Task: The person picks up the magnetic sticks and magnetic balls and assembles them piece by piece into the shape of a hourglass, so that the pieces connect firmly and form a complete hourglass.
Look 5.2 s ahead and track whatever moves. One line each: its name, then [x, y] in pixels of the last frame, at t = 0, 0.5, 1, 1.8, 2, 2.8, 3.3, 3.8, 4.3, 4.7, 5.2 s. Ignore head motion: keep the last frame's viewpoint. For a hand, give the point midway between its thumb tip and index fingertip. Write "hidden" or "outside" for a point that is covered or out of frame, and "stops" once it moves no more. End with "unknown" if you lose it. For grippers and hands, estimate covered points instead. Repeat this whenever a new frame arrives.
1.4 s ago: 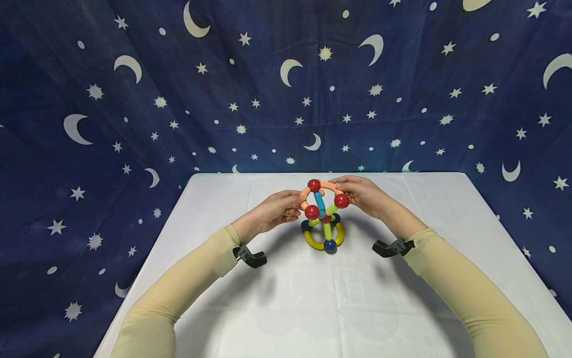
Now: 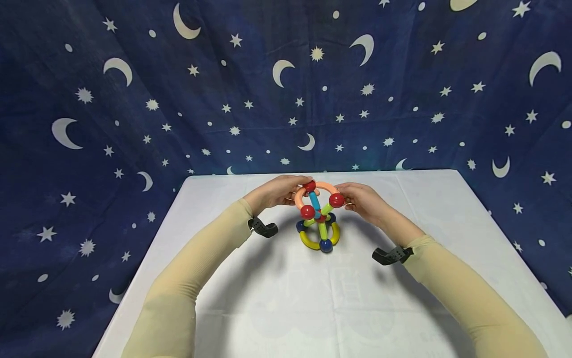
magnetic stick-and-ball hourglass structure: [319, 216] [320, 216] [317, 215] [304, 211] [303, 211] stops
peach curved magnetic stick: [317, 192] [317, 192] [314, 192] [317, 193] [316, 192] [314, 190] [312, 187] [313, 187] [314, 188] [336, 201] [353, 214]
left hand: [314, 185] [315, 185] [309, 187] [288, 198] stops
right hand: [338, 191] [334, 232] [328, 232] [320, 221] [318, 221] [316, 217] [315, 209] [321, 191] [320, 191] [343, 204] [359, 215]

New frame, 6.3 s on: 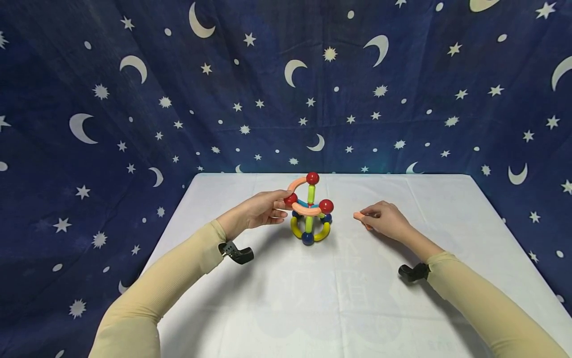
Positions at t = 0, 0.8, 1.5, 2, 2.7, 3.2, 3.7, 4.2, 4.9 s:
peach curved magnetic stick: [362, 219] [354, 212] [335, 184] [330, 183] [328, 185] stops
right hand: [364, 216] [358, 214] [336, 183] [332, 181] [332, 184] stops

